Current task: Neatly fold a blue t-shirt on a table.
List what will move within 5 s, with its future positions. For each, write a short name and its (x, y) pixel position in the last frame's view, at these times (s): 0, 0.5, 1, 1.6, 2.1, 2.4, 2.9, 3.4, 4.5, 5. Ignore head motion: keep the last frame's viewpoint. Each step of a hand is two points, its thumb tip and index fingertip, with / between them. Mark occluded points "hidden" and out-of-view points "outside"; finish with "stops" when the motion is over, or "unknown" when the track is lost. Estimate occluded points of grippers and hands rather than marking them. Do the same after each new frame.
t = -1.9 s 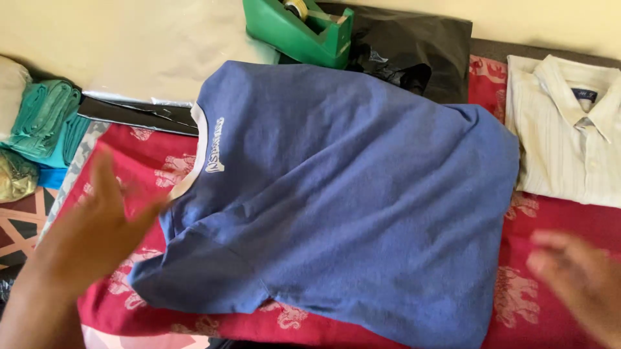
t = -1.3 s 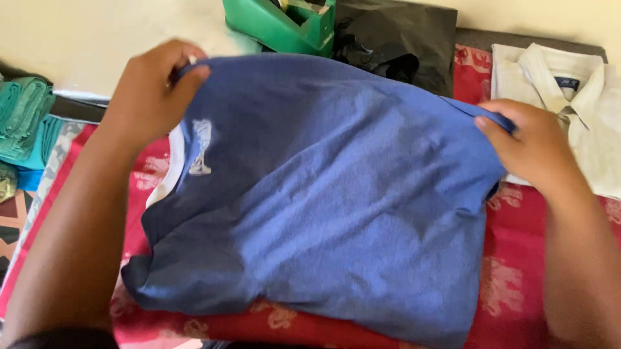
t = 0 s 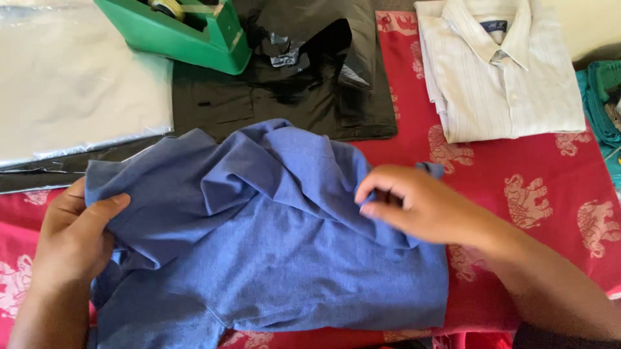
blue t-shirt with white trim: (272, 233) (255, 223) (251, 237) (256, 230) (263, 221) (257, 227) (286, 185) (278, 185) (262, 212) (260, 217)
left hand: (116, 200)/(121, 182) (64, 219)/(46, 189) (68, 203)/(64, 185) (63, 185)/(45, 166) (31, 193)/(32, 156) (39, 197)/(15, 184) (45, 36)/(42, 44) (106, 119)/(84, 127) (99, 171)/(84, 190) (76, 141)/(76, 164)
right hand: (369, 211)/(363, 200) (440, 122)/(435, 116) (406, 171)/(400, 170) (390, 161)/(387, 158) (496, 76)/(489, 75) (463, 107)/(449, 99) (455, 48)/(459, 23) (404, 87)/(417, 69) (420, 128)/(431, 131) (433, 109)/(439, 92)

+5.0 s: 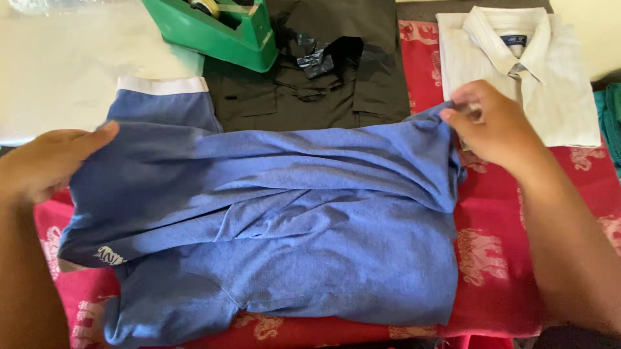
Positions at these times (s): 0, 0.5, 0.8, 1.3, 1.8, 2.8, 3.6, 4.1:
blue t-shirt with white trim: (272, 213) (271, 211) (270, 233) (269, 225) (275, 217) (273, 162) (298, 175) (304, 179)
left hand: (107, 130)/(105, 152) (80, 128)/(82, 115) (76, 192)/(107, 190) (72, 178)/(75, 156) (64, 146)/(64, 128) (78, 188)/(73, 215) (105, 260)/(81, 258) (100, 291)/(101, 273)
right hand: (447, 116)/(454, 101) (477, 122)/(482, 113) (482, 199)/(476, 190) (497, 134)/(489, 133) (480, 145)/(466, 126) (465, 141)/(466, 147) (508, 206)/(510, 181) (554, 175)/(551, 174)

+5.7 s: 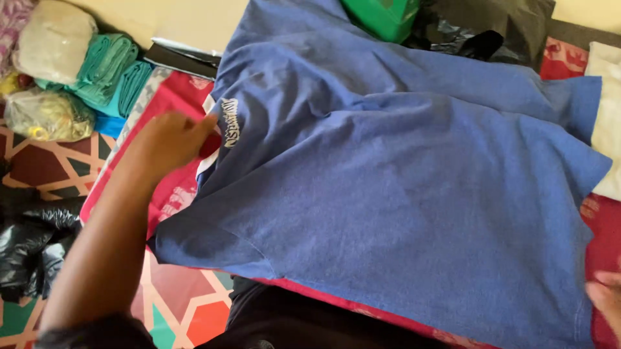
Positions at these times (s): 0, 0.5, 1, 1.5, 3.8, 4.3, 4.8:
blue t-shirt with white trim: (383, 174) (378, 167) (362, 179) (366, 171) (337, 161) (340, 176) (350, 180)
left hand: (211, 116)/(188, 148) (193, 92)/(154, 80) (241, 19)/(222, 19) (239, 5)/(229, 0) (119, 195)/(119, 193) unknown
right hand: (593, 287)/(615, 265) (553, 279)/(579, 273) (611, 105)/(603, 98) (606, 83)/outside outside outside outside

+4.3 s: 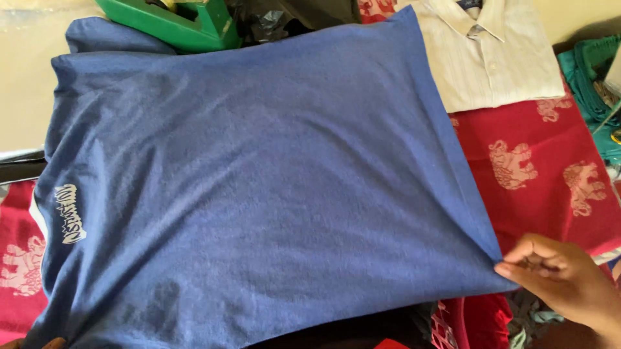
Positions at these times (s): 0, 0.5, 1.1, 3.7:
blue t-shirt with white trim: (262, 184) (261, 185) (283, 184) (287, 162)
right hand: (504, 274)/(508, 278) (456, 54)/(463, 42) (398, 33)/(401, 22) unknown

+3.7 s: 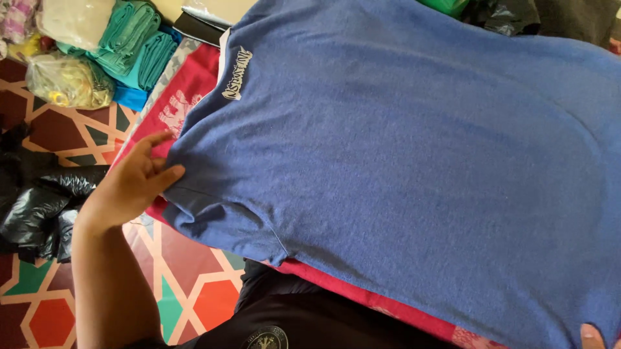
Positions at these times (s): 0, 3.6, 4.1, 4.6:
blue t-shirt with white trim: (408, 155) (411, 122) (420, 119) (430, 124)
left hand: (175, 171)/(169, 139) (187, 99)/(191, 98) (193, 106)/(187, 90) (228, 129)/(219, 106)

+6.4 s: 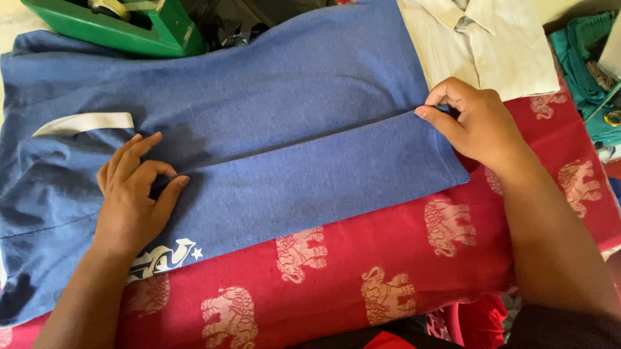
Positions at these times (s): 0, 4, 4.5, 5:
right hand: (420, 113)/(432, 110) (455, 152)/(452, 126) (465, 171)/(463, 133) (472, 171)/(472, 132)

